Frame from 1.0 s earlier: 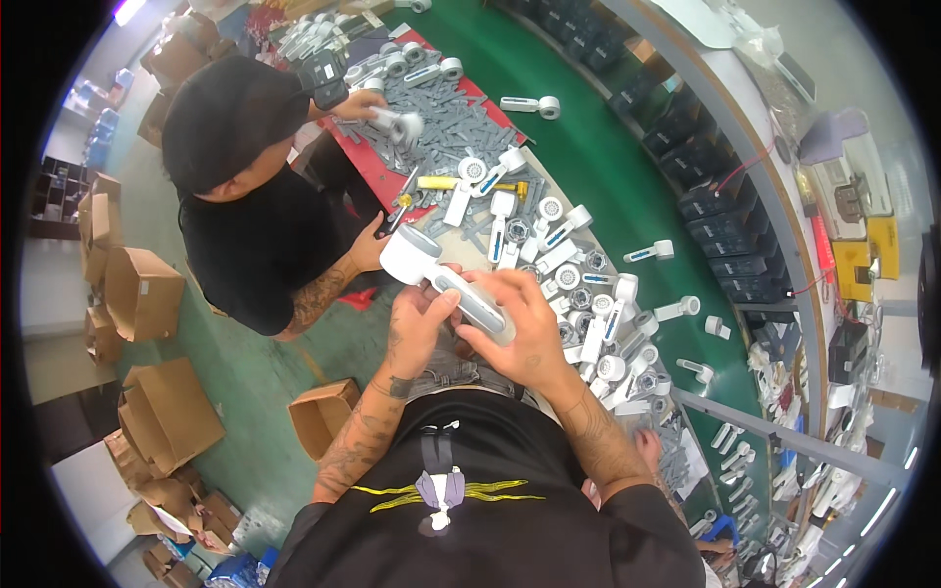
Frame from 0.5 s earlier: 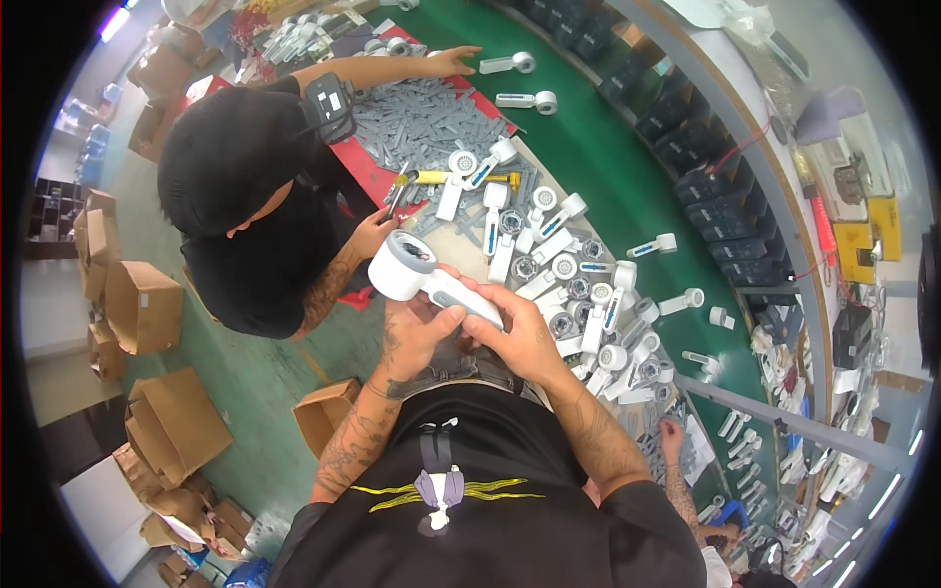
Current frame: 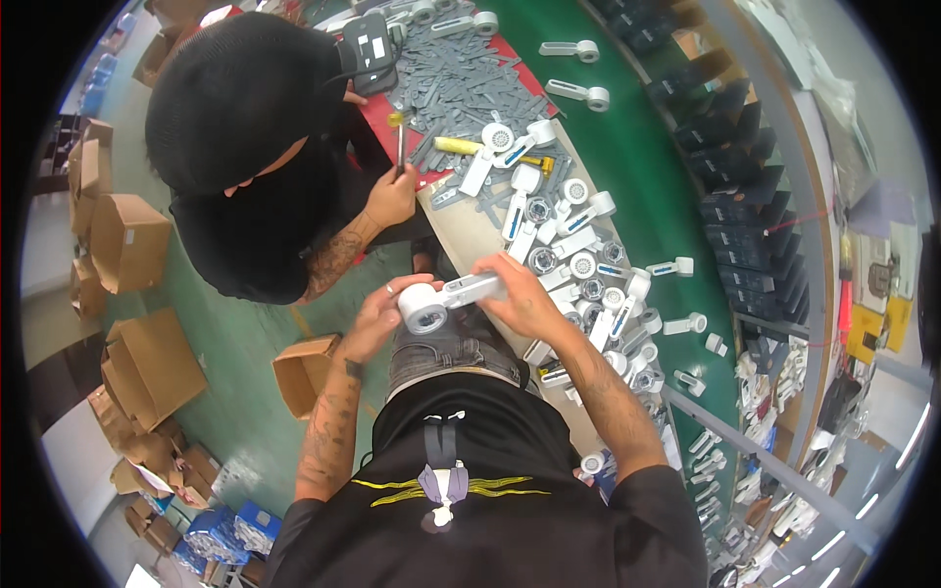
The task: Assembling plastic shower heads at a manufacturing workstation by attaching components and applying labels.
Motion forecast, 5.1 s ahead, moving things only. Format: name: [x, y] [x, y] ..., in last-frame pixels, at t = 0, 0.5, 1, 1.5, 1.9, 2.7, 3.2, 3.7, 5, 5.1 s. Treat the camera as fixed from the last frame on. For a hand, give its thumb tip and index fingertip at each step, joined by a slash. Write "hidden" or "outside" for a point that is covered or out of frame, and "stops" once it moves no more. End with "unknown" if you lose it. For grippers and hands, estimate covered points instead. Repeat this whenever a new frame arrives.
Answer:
white plastic shower head: [445, 298] [461, 261] [465, 255] [653, 184] [687, 272] stops
white plastic shower head: [581, 94] [581, 94] [581, 94] [581, 94] [604, 96] [422, 162] [385, 133] [412, 168] [404, 129] [407, 128]
gray plastic cover strip: hidden hidden hidden hidden hidden [471, 54] [484, 65] [487, 121] [449, 165] [450, 189]
left hand: [404, 319]/[427, 273] [464, 288]/[453, 278] [455, 290]/[444, 268] [468, 266]/[462, 243] [467, 261]/[460, 247] [445, 223]/[439, 206] [428, 204]/[427, 189] [439, 227]/[442, 212] [439, 191]/[439, 179] [444, 200]/[444, 185]
right hand: [484, 301]/[479, 272] [444, 228]/[449, 230] [453, 247]/[459, 240] [647, 199]/[648, 202] [612, 143]/[630, 123] [458, 54]/[466, 57] [489, 58]/[494, 45] [494, 123]/[498, 120] [477, 165]/[475, 160] [477, 200]/[480, 184]

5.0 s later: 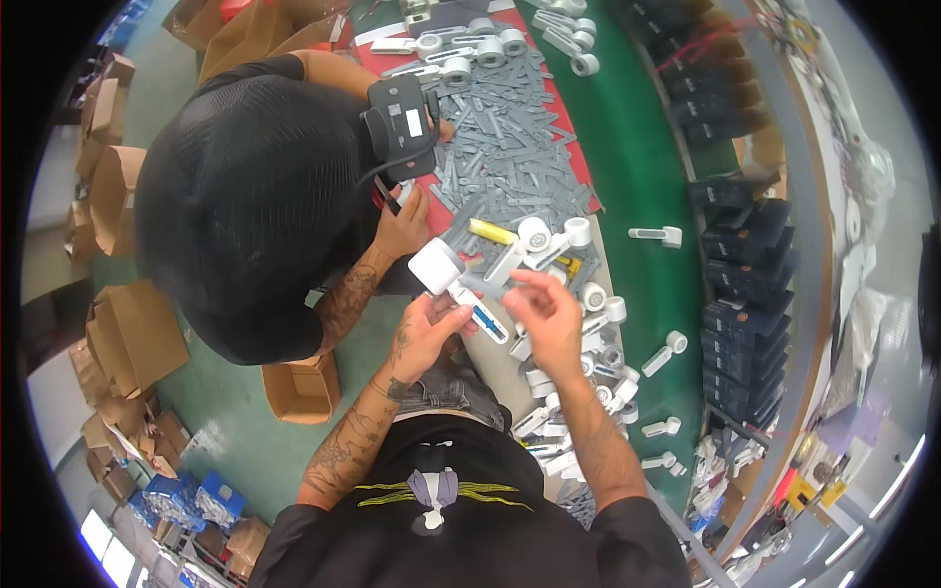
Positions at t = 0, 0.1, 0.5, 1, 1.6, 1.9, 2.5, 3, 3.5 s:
white plastic shower head: [454, 287] [461, 305] [483, 381] [485, 419] [497, 433] [487, 440] [468, 436] [472, 357] [459, 357]
gray plastic cover strip: [482, 285] [480, 316] [492, 363] [492, 379] [515, 401] [500, 418] hidden hidden hidden
left hand: [468, 309]/[467, 285] [472, 322]/[472, 295] [484, 369]/[483, 336] [495, 390]/[492, 355] [497, 406]/[497, 373] [491, 411]/[492, 374] [455, 445]/[467, 392] [472, 359]/[463, 350] [454, 361]/[445, 349]
right hand: [511, 296]/[509, 283] [504, 335]/[509, 317] [511, 394]/[506, 375] [516, 412]/[510, 399] [496, 425]/[501, 388] [499, 426]/[511, 414] [486, 422]/[482, 392] [452, 324]/[463, 323] [448, 340]/[457, 339]

